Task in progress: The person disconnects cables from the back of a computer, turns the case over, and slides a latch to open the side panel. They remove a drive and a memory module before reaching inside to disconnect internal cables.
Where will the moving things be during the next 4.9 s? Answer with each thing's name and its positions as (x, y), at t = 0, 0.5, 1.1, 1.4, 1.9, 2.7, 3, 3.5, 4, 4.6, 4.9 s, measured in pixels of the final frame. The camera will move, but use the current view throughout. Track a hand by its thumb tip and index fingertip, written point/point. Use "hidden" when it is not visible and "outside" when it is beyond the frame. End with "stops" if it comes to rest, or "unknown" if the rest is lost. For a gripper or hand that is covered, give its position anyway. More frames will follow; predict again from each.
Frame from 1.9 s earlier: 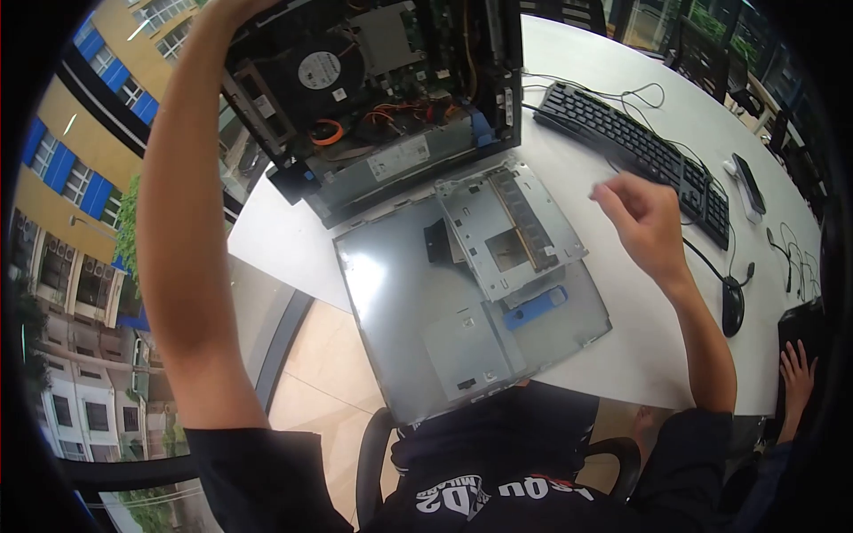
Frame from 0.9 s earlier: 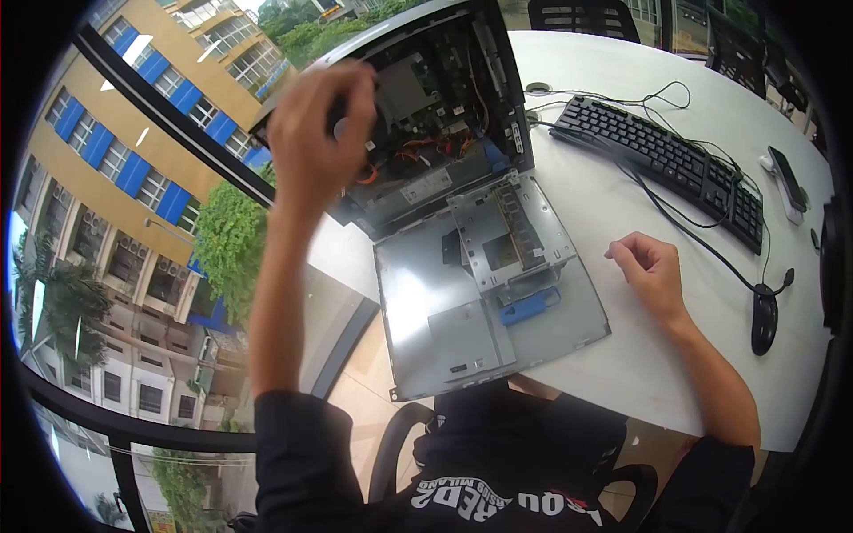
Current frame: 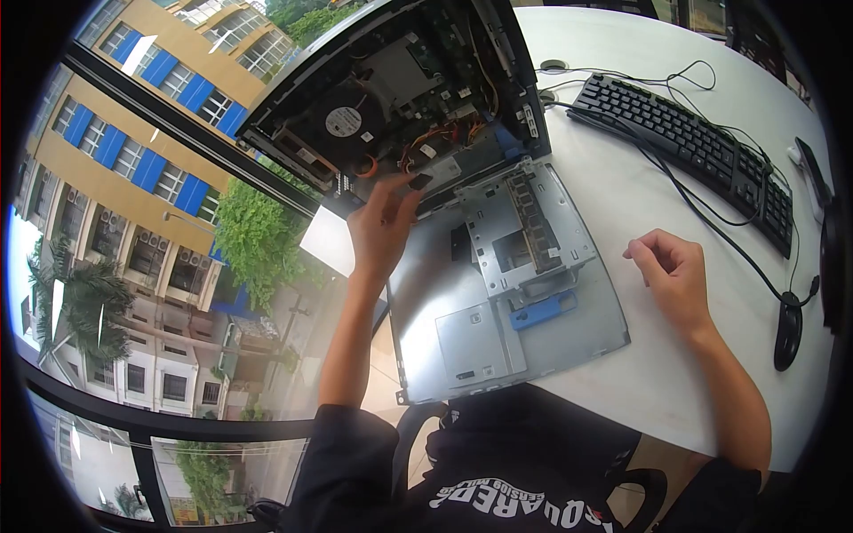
orange and red power cable with black connector: (416, 157) (413, 143) (425, 150) (433, 144) (431, 148) (430, 154) stops
left hand: (416, 192)/(410, 178) (407, 193)/(405, 194) (410, 168)/(401, 155) (417, 163)/(412, 152) (476, 141)/(479, 123) (496, 145)/(495, 129) (495, 142)/(487, 116) (496, 142)/(495, 126) (495, 144)/(491, 142) (495, 142)/(492, 119) (494, 142)/(492, 123)
right hand: (635, 245)/(633, 261) (635, 243)/(631, 260) (635, 245)/(632, 261) (634, 246)/(632, 262) (632, 245)/(630, 260) (642, 229)/(636, 245) (641, 231)/(637, 247) (640, 231)/(636, 246) (639, 232)/(635, 248) (636, 229)/(632, 242) (544, 228)/(536, 221)

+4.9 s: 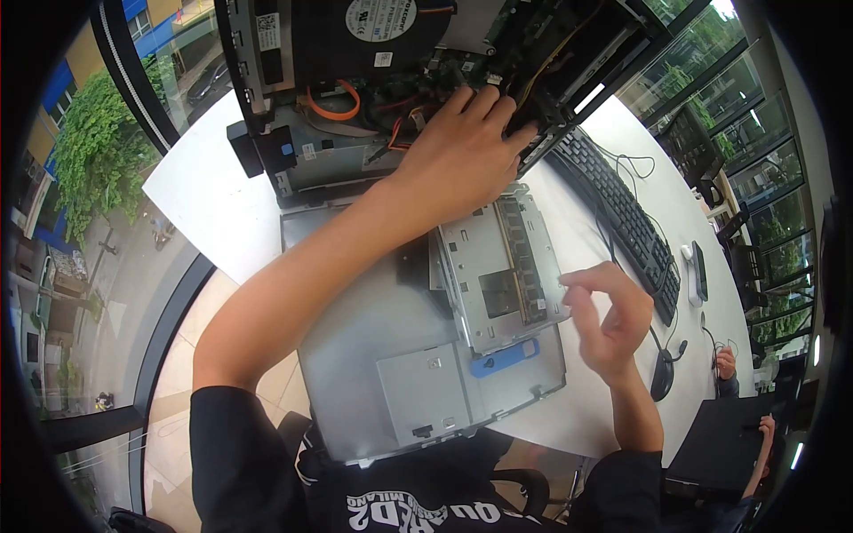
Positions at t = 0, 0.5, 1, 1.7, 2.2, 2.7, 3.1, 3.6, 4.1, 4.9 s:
open black desktop computer case: (420, 63) (420, 63) (420, 63) (420, 63) (420, 63) (420, 63) (420, 63) (408, 46) stops
left hand: (513, 157)/(517, 135) (514, 158)/(516, 133) (512, 154)/(529, 109) (517, 155)/(549, 117) (436, 84)/outside (405, 70)/outside (432, 61)/outside outside outside outside
right hand: (572, 291)/(567, 282) (492, 260)/(491, 241) (469, 270)/(472, 229) (473, 274)/(480, 261) (475, 281)/(482, 271) stops

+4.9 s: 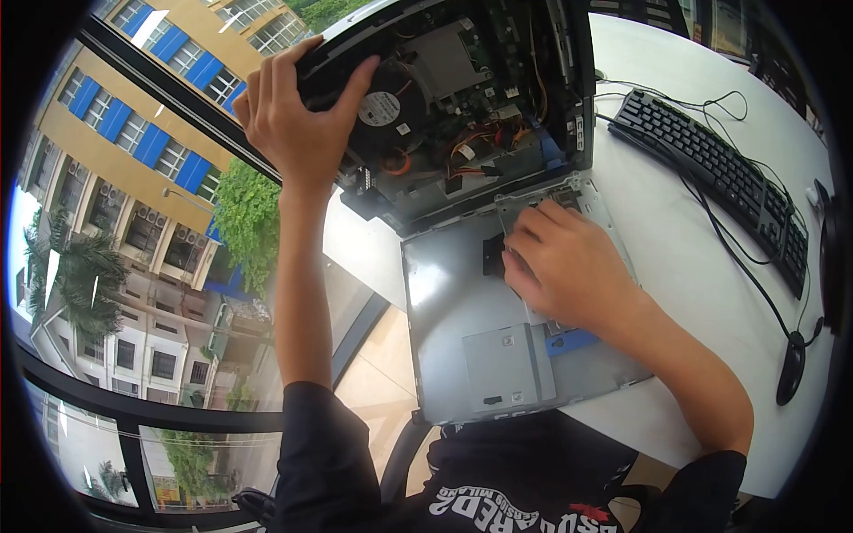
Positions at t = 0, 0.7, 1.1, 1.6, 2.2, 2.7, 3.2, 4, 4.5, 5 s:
open black desktop computer case: (437, 104) (446, 111) (449, 117) (449, 114) (450, 105) (450, 103) (451, 97) (456, 91) stops
left hand: (376, 61)/(319, 44) (352, 43)/(309, 47) (352, 48)/(309, 53) (352, 48)/(308, 55) (348, 37)/(307, 45) stops
right hand: (514, 261)/(526, 255) (516, 141)/(520, 137) (491, 117)/(501, 109) (496, 116)/(506, 105) (517, 123)/(511, 101) (520, 110)/(518, 91) (500, 80)/outside (505, 98)/(451, 13) (502, 83)/(439, 0) (511, 79)/outside

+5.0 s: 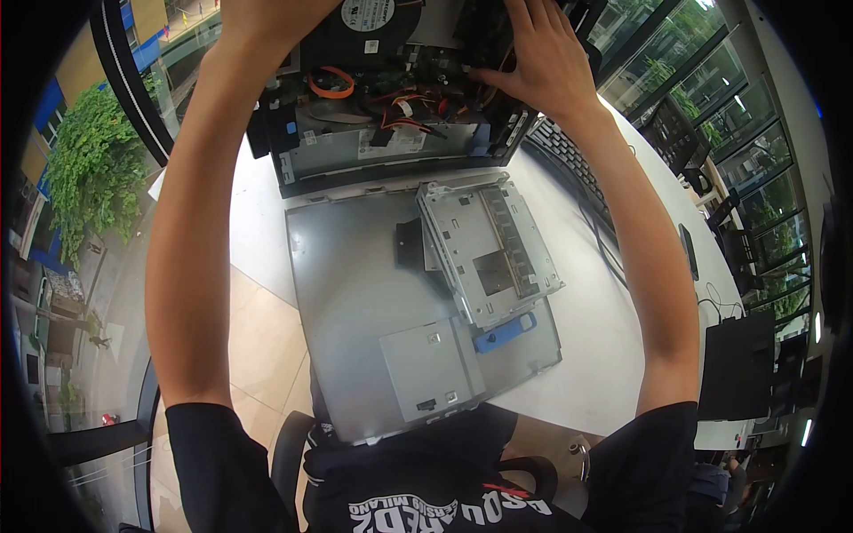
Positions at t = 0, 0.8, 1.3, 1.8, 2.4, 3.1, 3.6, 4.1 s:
right hand: (487, 68)/outside (485, 63)/outside (479, 69)/outside (496, 42)/outside outside outside (522, 12)/outside outside

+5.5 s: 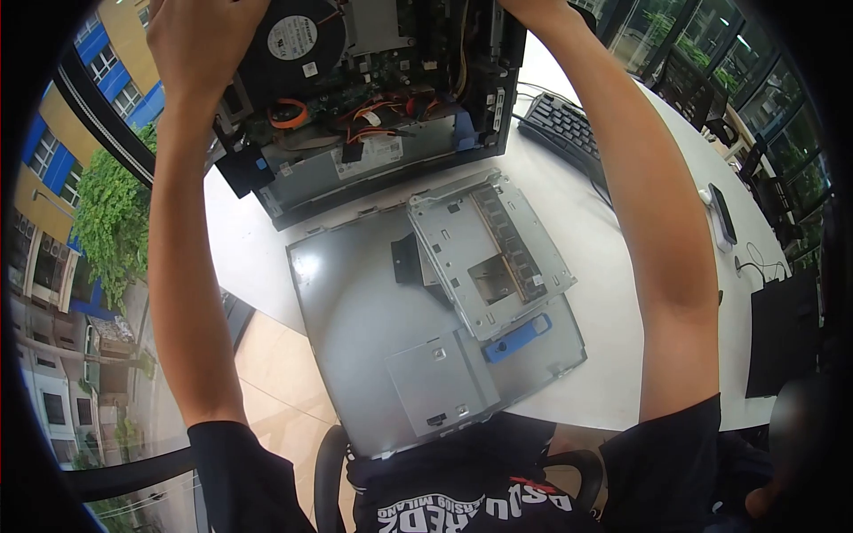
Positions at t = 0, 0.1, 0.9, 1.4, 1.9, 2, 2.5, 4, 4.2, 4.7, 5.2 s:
right hand: outside outside outside outside (443, 70)/(445, 34) (444, 82)/(448, 54) (432, 70)/(431, 50) (424, 162)/(431, 77) (429, 163)/(427, 76) (430, 166)/(431, 82) (432, 167)/(432, 84)

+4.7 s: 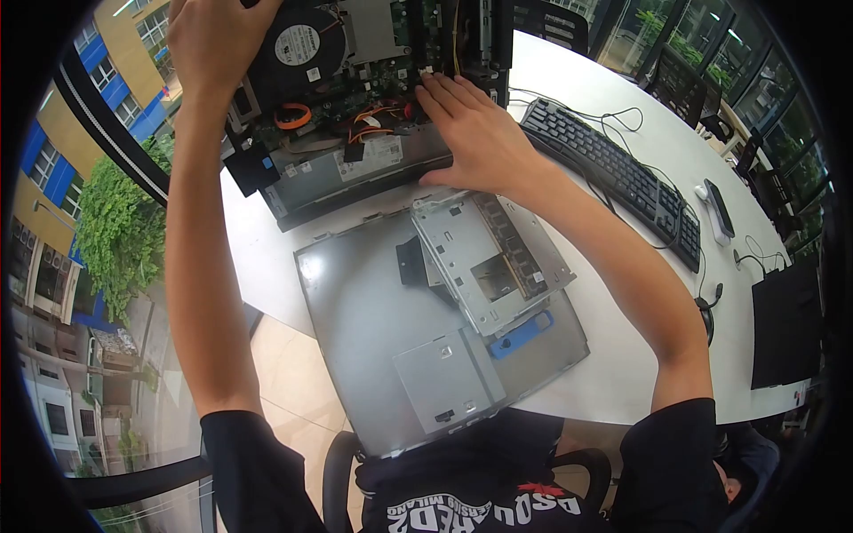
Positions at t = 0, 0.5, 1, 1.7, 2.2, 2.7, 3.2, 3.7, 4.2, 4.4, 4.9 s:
left hand: outside outside outside outside outside outside (445, 34)/(440, 22) unknown
right hand: (429, 169)/(427, 88) (430, 170)/(428, 90) (435, 91)/(424, 45) (439, 75)/(433, 66) (435, 3)/outside outside outside unknown

